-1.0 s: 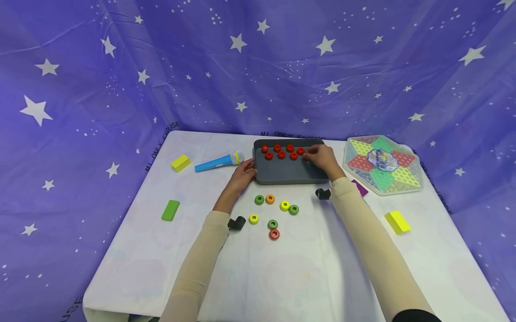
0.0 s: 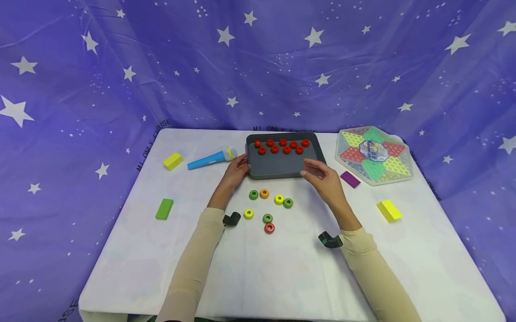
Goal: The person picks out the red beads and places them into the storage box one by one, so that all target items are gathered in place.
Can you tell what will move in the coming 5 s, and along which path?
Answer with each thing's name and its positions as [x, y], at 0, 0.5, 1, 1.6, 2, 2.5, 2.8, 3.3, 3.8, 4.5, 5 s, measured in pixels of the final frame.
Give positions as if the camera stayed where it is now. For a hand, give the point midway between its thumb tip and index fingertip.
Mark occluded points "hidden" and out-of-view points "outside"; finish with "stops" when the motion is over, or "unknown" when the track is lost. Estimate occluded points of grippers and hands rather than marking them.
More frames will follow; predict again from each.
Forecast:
red ring bead: [269, 228] [269, 228] [269, 228] [267, 229] [267, 228] [267, 229] [269, 225] [282, 203] [282, 171] [267, 153] [265, 153]
right hand: [306, 167] [289, 207] [276, 227] [269, 231] [268, 231] [268, 231] [271, 228] [282, 205] [282, 173] [267, 153] [265, 152]

